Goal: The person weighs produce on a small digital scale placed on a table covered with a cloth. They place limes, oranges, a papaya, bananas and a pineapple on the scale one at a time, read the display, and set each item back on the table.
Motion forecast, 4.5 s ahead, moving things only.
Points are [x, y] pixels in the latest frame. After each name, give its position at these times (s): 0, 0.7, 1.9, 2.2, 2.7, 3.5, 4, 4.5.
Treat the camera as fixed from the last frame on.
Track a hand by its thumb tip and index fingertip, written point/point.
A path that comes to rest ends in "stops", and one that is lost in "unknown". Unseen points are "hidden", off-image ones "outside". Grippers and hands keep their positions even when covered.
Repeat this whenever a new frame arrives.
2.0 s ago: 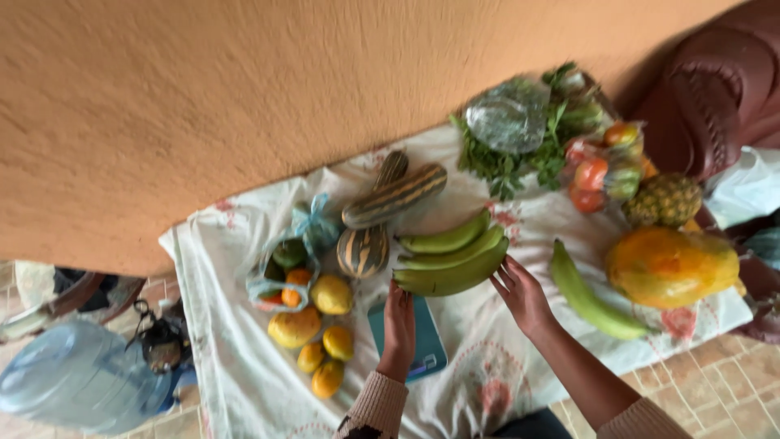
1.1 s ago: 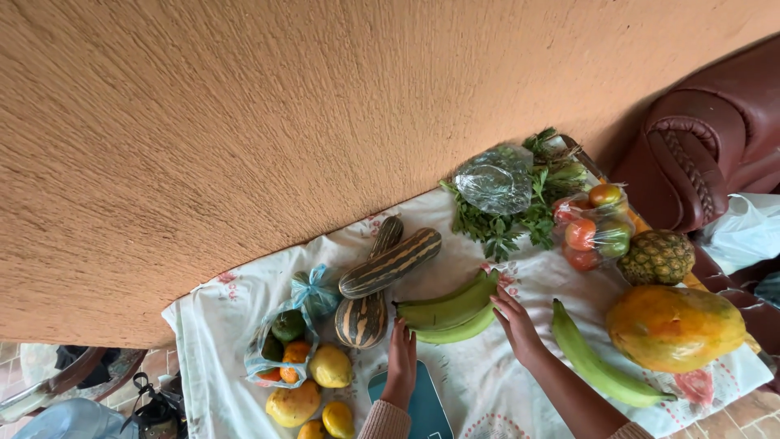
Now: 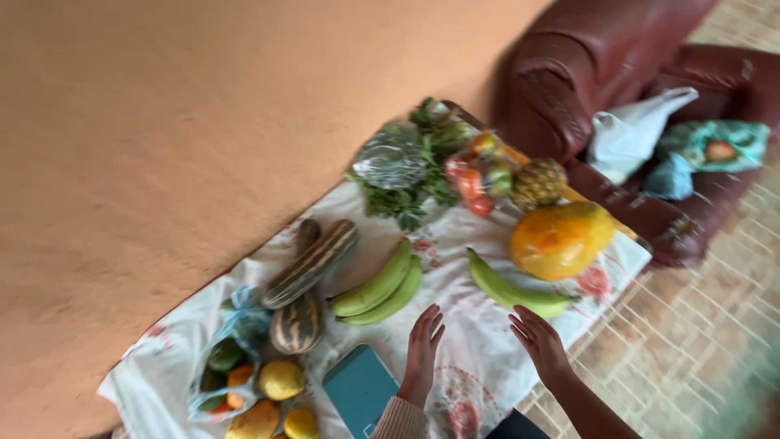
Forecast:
green plantain: [512, 294] [504, 292] [459, 348] [430, 372] [407, 369] [408, 368] [397, 385] [386, 388]
left hand: [426, 316]/[436, 307] [461, 268]/[455, 262] [408, 354]/[408, 344] [374, 387]/[376, 370] outside/[390, 417] [383, 414]/[366, 399] [345, 418]/[334, 394] [332, 424]/[329, 399]
right hand: [529, 320]/[518, 308] [568, 313]/[561, 307] [497, 327]/[493, 296] [458, 340]/[454, 329] [436, 336]/[432, 329] [441, 334]/[437, 327] [432, 343]/[428, 331] [420, 340]/[423, 334]

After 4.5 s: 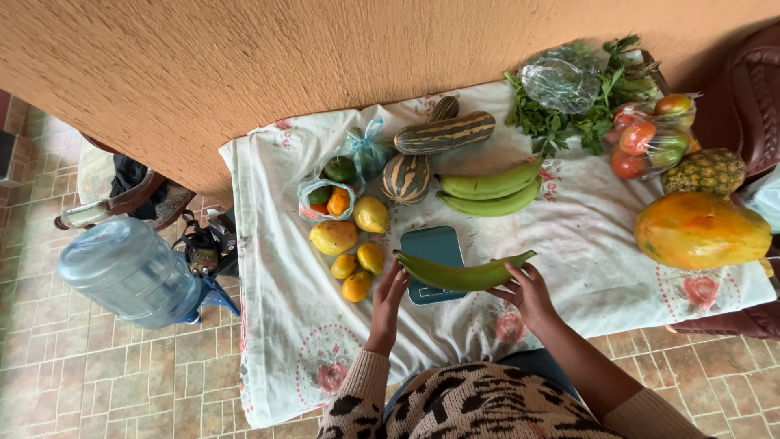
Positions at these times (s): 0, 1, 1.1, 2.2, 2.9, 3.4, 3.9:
green plantain: [463, 277] [437, 262] [434, 257] stops
left hand: [400, 274]/[400, 257] [385, 263]/[386, 256] [384, 263]/[385, 256] [368, 284]/[372, 276] [417, 298]/[393, 266] [414, 295]/[390, 266] [412, 279]/[389, 250]
right hand: [508, 262]/[505, 261] [478, 251]/[477, 258] [478, 251]/[474, 257] [521, 275]/[513, 274] [476, 296]/[485, 257] [477, 294]/[485, 258] [473, 276]/[486, 246]

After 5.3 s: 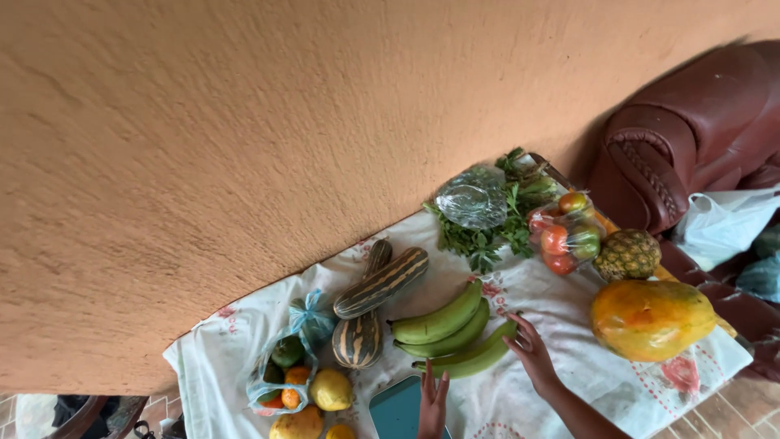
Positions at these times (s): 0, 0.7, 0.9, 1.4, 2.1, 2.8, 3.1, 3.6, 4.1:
large yellow-orange papaya: [652, 320] [652, 320] [652, 320] [652, 320] [652, 320] [690, 336] [695, 324] [687, 317] [651, 357]
left hand: [444, 373]/[426, 358] [437, 403]/[416, 379] [427, 407]/[413, 385] [457, 417]/[455, 396] [504, 398]/[505, 380] [572, 337]/[561, 326] [567, 332]/[571, 326] [570, 325]/[579, 322] [545, 365]/[547, 357]
right hand: [505, 338]/[509, 314] [524, 352]/[522, 333] [546, 369]/[541, 349] [578, 416]/[559, 393] [696, 412]/[658, 386] [715, 328]/[692, 319] [695, 314]/[666, 310] [688, 315]/[661, 314] [634, 328]/[615, 331]

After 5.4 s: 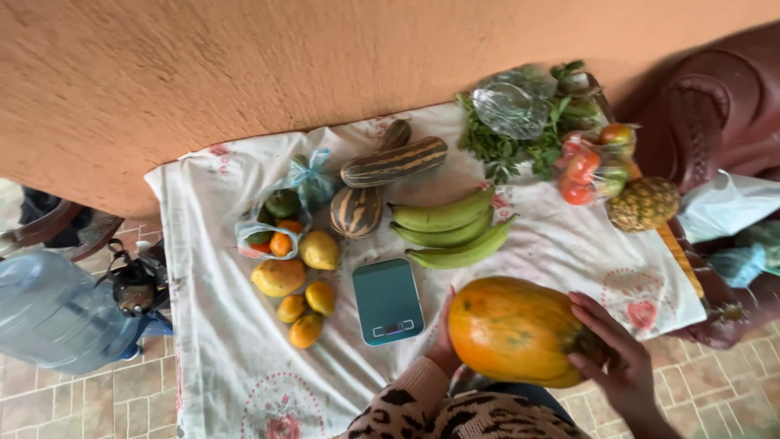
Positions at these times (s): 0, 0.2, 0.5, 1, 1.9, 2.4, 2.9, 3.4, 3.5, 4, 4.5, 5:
large yellow-orange papaya: [522, 332] [524, 336] [543, 319] [545, 319] [546, 324] [540, 337] [542, 339] [545, 338] [549, 342] [540, 335] [527, 327] [474, 328]
teal digital kitchen scale: [388, 301] [388, 301] [388, 301] [388, 301] [420, 302] [415, 301] [421, 310] [431, 330] [436, 332] [427, 339] stops
left hand: [447, 285]/[491, 290] [454, 285]/[506, 286] [477, 281]/[519, 279] [467, 296]/[493, 287] [455, 311]/[411, 294] [454, 316]/[393, 300] [459, 325]/[399, 305] [464, 341]/[408, 328] [469, 343]/[410, 325] [531, 379]/[483, 306] [529, 366]/[482, 294] [481, 368]/[433, 291]
right hand: [576, 351]/[582, 308] [573, 397]/[575, 281] [559, 386]/[600, 267] [554, 348]/[588, 276] [551, 356]/[568, 280] [543, 367]/[562, 291] [543, 368]/[559, 291] [548, 367]/[563, 289] [550, 368]/[563, 289] [550, 373]/[564, 286] [529, 366]/[535, 285] [480, 365]/[491, 281]

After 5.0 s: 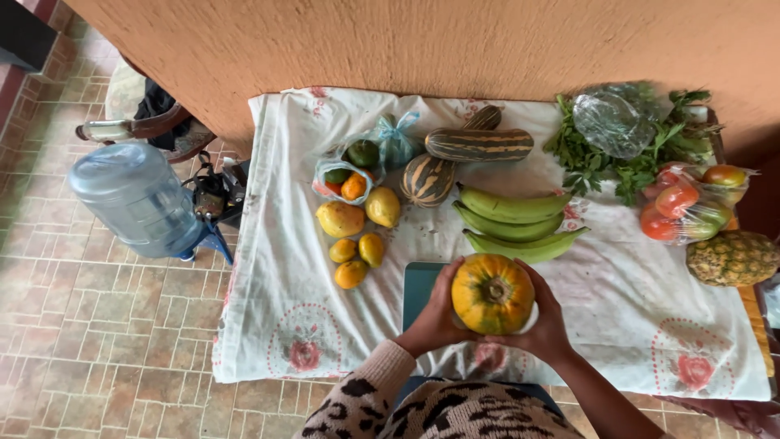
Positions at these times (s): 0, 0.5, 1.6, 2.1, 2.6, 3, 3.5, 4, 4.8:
large yellow-orange papaya: [492, 294] [451, 287] [427, 283] [409, 284] [378, 285] [371, 291] [377, 294] [437, 281] [439, 275]
teal digital kitchen scale: [427, 296] [427, 296] [427, 296] [427, 296] [436, 292] [434, 289] [432, 315] stops
left hand: [486, 343]/[460, 257] [449, 330]/[416, 257] [437, 309]/[391, 243] [403, 301]/[368, 253] [351, 289]/[330, 258] [335, 299]/[321, 270] [339, 297]/[324, 268] [401, 281]/[387, 251] [393, 282]/[383, 259]
right hand: [486, 338]/[520, 263] [449, 329]/[473, 254] [448, 328]/[460, 251] [463, 296]/[463, 279] [443, 290]/[440, 277] [434, 285]/[431, 271] [442, 280]/[426, 269] [491, 274]/[489, 264] [474, 271]/[490, 248]

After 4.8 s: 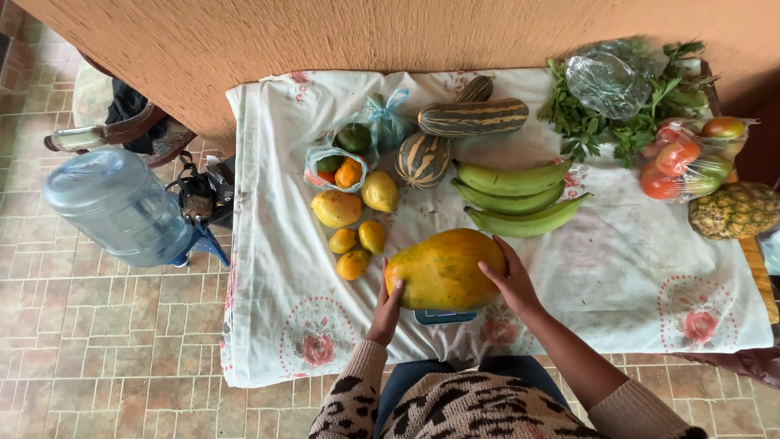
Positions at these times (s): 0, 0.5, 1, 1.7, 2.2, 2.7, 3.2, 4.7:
large yellow-orange papaya: [446, 270] [446, 270] [443, 271] [443, 271] [443, 271] [443, 271] [445, 277] [306, 316]
left hand: [400, 282]/[385, 259] [392, 286]/[375, 263] [292, 345]/[292, 326] [274, 352]/[298, 319] [283, 345]/[309, 314] [316, 312]/[339, 285] [379, 279]/[388, 263] [282, 360]/[278, 347]
right hand: [482, 262]/[494, 236] [500, 264]/[516, 234] [608, 277]/[597, 268] [610, 290]/[586, 282] [605, 295]/[582, 289] [569, 279]/[544, 274] [506, 254]/[500, 240] [298, 302]/[298, 255]

